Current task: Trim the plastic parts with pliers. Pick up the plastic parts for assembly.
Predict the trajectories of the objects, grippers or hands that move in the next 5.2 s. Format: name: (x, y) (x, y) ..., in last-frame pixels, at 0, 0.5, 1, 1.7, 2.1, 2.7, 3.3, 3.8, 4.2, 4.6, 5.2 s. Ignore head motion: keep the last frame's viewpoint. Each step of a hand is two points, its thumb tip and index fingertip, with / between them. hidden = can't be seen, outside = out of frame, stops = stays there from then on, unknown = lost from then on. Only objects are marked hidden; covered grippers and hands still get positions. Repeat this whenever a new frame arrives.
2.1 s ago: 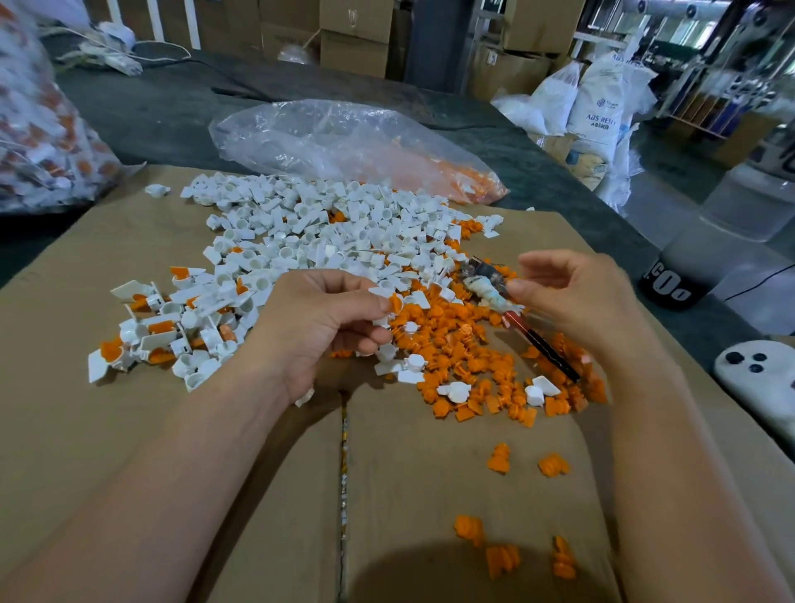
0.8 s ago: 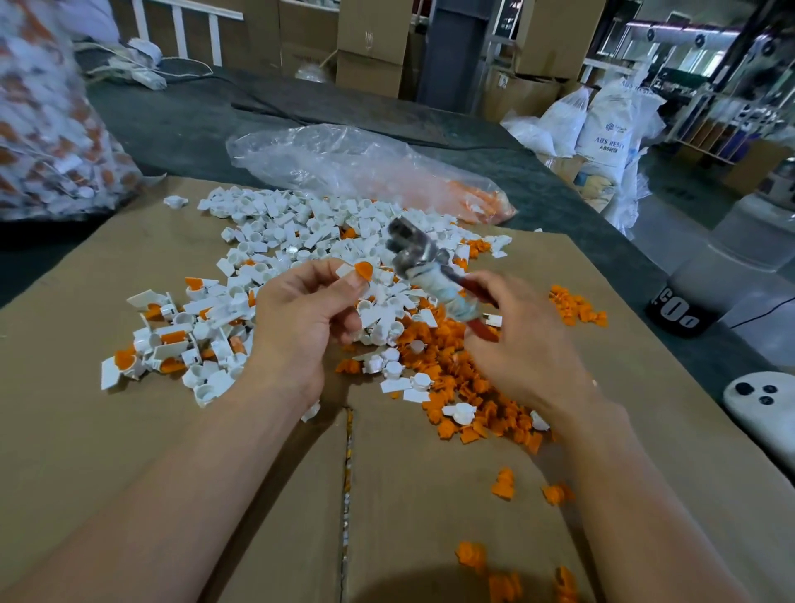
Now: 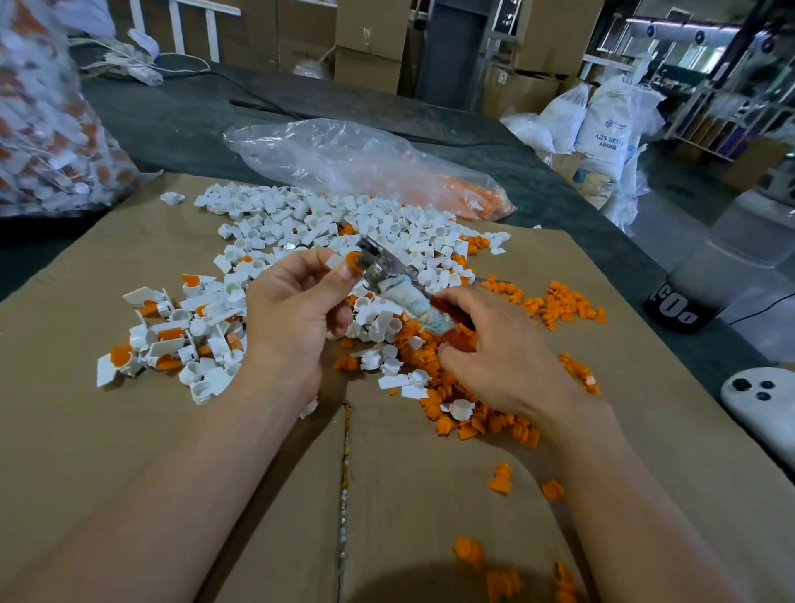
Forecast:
red-handled pliers wrapped in tape: (434, 317) (430, 322) (424, 326) (493, 309) (509, 314) (505, 321) (506, 325) (554, 349) stops
white plastic clip: hidden hidden hidden hidden hidden hidden hidden (391, 330) (391, 311) (401, 313) (398, 318)
left hand: (351, 265)/(347, 266) (347, 269)/(345, 271) (341, 275)/(339, 274) (273, 271)/(281, 247) (282, 282)/(291, 270) (282, 321)/(294, 313) (337, 317)/(335, 325) (396, 316)/(395, 319) (379, 311)/(400, 299) (394, 311)/(399, 307) (405, 340)/(409, 308)
right hand: (430, 337)/(421, 287) (432, 340)/(418, 320) (424, 343)/(416, 325) (468, 330)/(497, 292) (484, 332)/(517, 315) (477, 333)/(515, 323) (473, 323)/(512, 317) (417, 323)/(411, 294) (411, 321)/(405, 309) (416, 313)/(421, 287) (411, 313)/(410, 286)

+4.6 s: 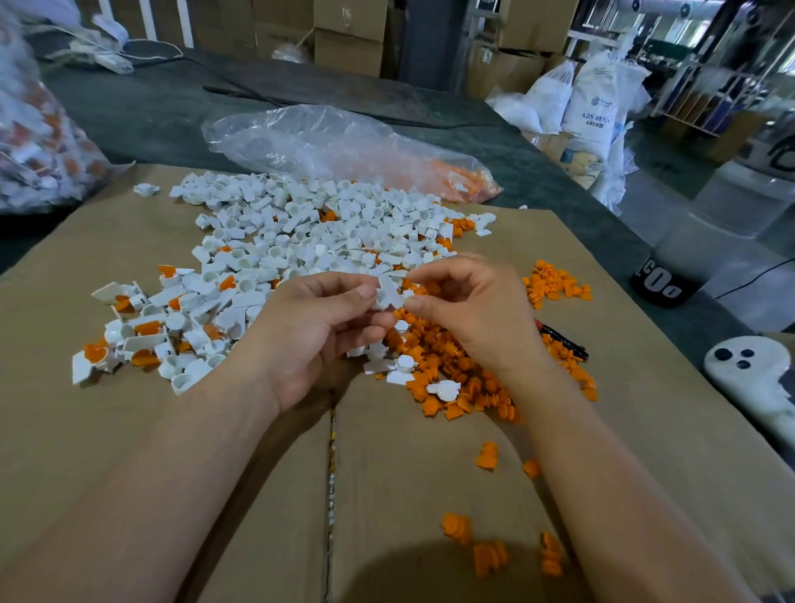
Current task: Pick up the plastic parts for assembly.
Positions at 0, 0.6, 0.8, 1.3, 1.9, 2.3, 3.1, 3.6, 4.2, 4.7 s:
white plastic clip: (385, 296) (382, 300) (381, 299) (384, 307) (385, 305) (374, 301) (373, 293) (371, 294) (369, 297) (371, 301)
orange plastic insert: (414, 290) (399, 297) (397, 300) (396, 306) (395, 310) (392, 307) (387, 302) (383, 302) (382, 305) (385, 309)
left hand: (378, 294)/(383, 289) (389, 322)/(392, 290) (394, 328)/(395, 288) (399, 335)/(395, 299) (394, 324)/(394, 293) (390, 328)/(380, 289) (382, 307)/(379, 300) (380, 308)/(378, 299) (377, 312)/(377, 304) (380, 320)/(379, 313)
right hand: (401, 295)/(404, 269) (395, 295)/(392, 268) (393, 303)/(389, 280) (391, 309)/(392, 291) (394, 305)/(385, 281) (380, 305)/(382, 289) (377, 315)/(379, 280) (385, 309)/(386, 262) (385, 309)/(377, 267) (380, 323)/(375, 278)

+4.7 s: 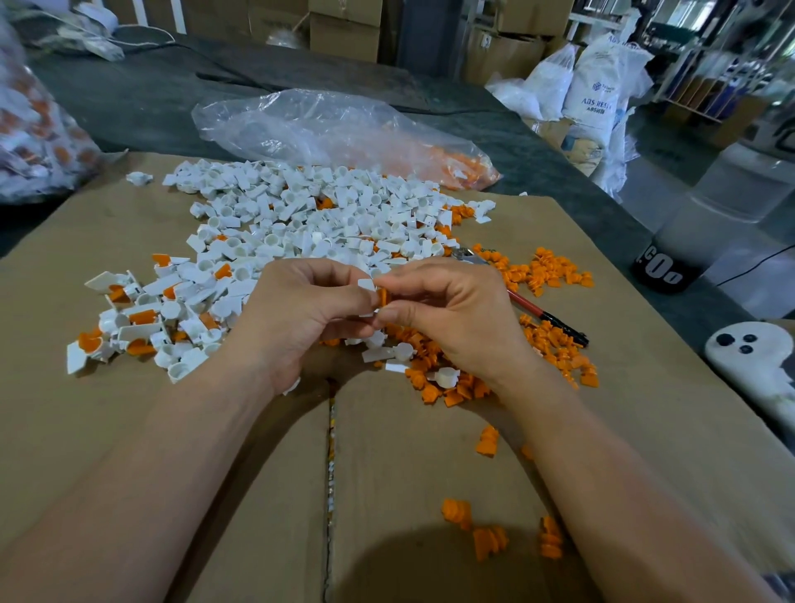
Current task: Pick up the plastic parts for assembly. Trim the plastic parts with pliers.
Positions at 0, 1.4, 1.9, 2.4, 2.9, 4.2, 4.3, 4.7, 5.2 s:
red-handled pliers wrapped in tape: (512, 297) (512, 297) (512, 297) (512, 297) (512, 297) (491, 292) (492, 292) (516, 263) (457, 266)
white plastic clip: (369, 287) (367, 286) (368, 290) (367, 289) (368, 289) (359, 282) (359, 282) (349, 273) (333, 253)
orange plastic insert: (383, 296) (381, 293) (384, 297) (383, 298) (383, 297) (372, 286) (372, 286) (365, 273) (348, 249)
left hand: (378, 307)/(377, 300) (376, 302)/(372, 296) (379, 310)/(375, 302) (379, 308)/(376, 300) (380, 309)/(377, 302) (372, 295)/(365, 283) (371, 293)/(364, 283) (366, 284)/(362, 277) (349, 258)/(344, 253)
right hand: (378, 310)/(373, 264) (376, 308)/(371, 262) (381, 305)/(371, 264) (380, 307)/(370, 272) (381, 308)/(372, 269) (469, 323)/(508, 316) (477, 321)/(513, 316) (519, 291)/(515, 276) (438, 272)/(448, 252)

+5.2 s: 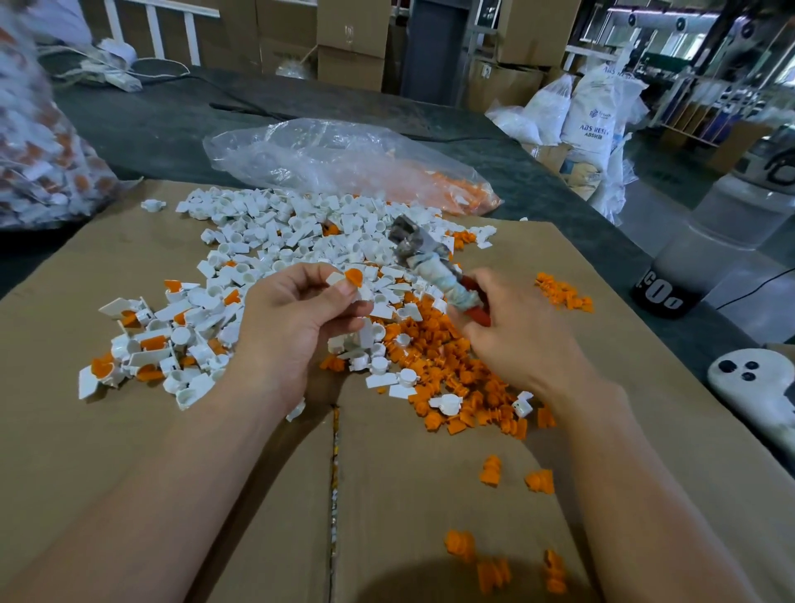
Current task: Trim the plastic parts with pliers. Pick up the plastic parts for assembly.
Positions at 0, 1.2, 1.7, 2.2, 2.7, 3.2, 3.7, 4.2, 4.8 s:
red-handled pliers wrapped in tape: (460, 293) (425, 326) (418, 327) (475, 294) (499, 306) (498, 311) (491, 322) (490, 319) (503, 315)
white plastic clip: (339, 281) (328, 276) (323, 277) (301, 275) hidden hidden hidden hidden hidden
orange plastic insert: (354, 277) (341, 274) (337, 276) (311, 275) hidden hidden hidden hidden hidden
white plastic clip: hidden hidden hidden hidden hidden hidden hidden (326, 309) (350, 299)
left hand: (355, 286)/(350, 282) (342, 282)/(340, 280) (336, 282)/(333, 282) (305, 282)/(315, 258) (225, 307)/(250, 261) (335, 318)/(334, 290) (326, 315)/(342, 308) (318, 281)/(338, 269) (351, 311)/(367, 283)
right hand: (441, 299)/(451, 279) (405, 336)/(425, 339) (398, 337)/(418, 331) (451, 309)/(478, 280) (478, 324)/(513, 302) (478, 332)/(513, 309) (464, 343)/(502, 315) (466, 329)/(498, 315) (411, 354)/(390, 346)

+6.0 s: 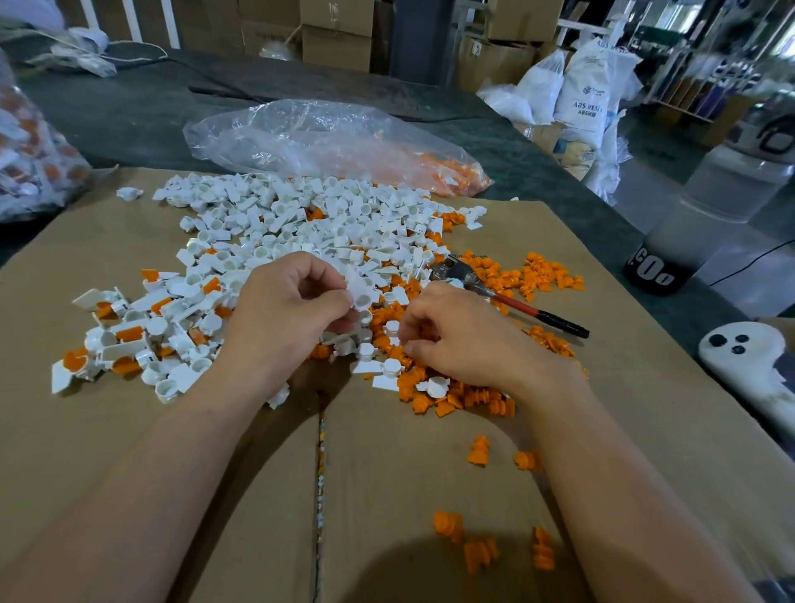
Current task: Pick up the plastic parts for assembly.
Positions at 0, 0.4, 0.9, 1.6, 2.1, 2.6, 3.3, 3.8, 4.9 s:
orange plastic insert: hidden hidden hidden (412, 296) (387, 302) (382, 301) (381, 305) (384, 302) (373, 301)
left hand: (343, 297)/(345, 291) (347, 291)/(360, 279) (351, 288)/(356, 288) (358, 293)/(364, 285) (369, 305)/(381, 283) (366, 302)/(381, 278) (372, 309)/(390, 292) (373, 303)/(388, 287) (367, 309)/(365, 309)
right hand: (397, 340)/(390, 333) (400, 337)/(393, 333) (413, 333)/(385, 321) (395, 302)/(394, 279) (372, 306)/(374, 283) (376, 308)/(373, 282) (372, 313)/(371, 291) (373, 324)/(377, 292) (371, 321)/(363, 269)

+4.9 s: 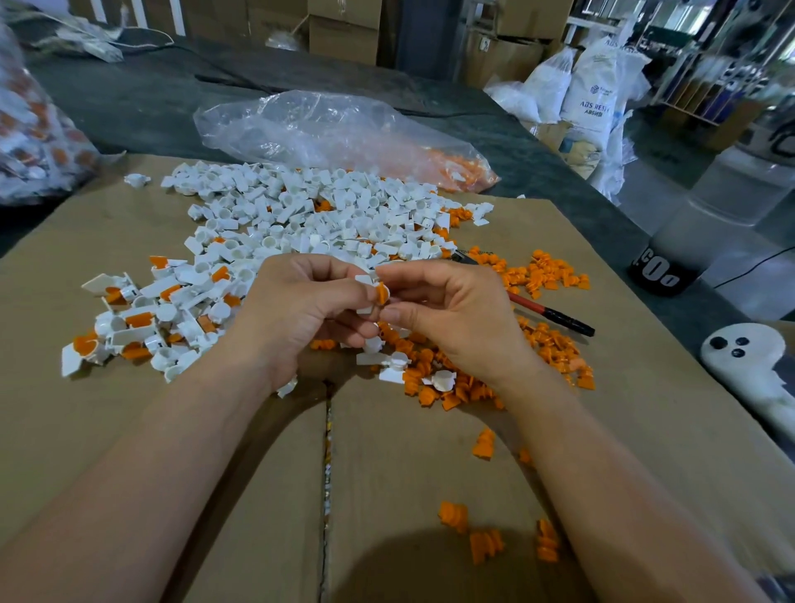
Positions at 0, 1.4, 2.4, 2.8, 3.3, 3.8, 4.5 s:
red-handled pliers wrapped in tape: (513, 298) (513, 298) (513, 298) (513, 298) (513, 298) (481, 303) (500, 261)
white plastic clip: (370, 287) (367, 291) (372, 289) (371, 291) (366, 286) (364, 282) (352, 270)
orange plastic insert: (383, 293) (380, 296) (387, 298) (388, 299) (381, 291) (378, 287) (367, 273)
left hand: (375, 301)/(374, 301) (378, 303)/(371, 301) (384, 302)/(381, 304) (379, 306)/(379, 300) (377, 298)/(373, 295) (374, 292)/(370, 289) (365, 279)/(361, 272)
right hand: (380, 314)/(373, 261) (380, 308)/(369, 276) (372, 321)/(378, 267) (381, 309)/(376, 264) (399, 298)/(405, 250) (458, 328)/(501, 319) (504, 286)/(491, 266)

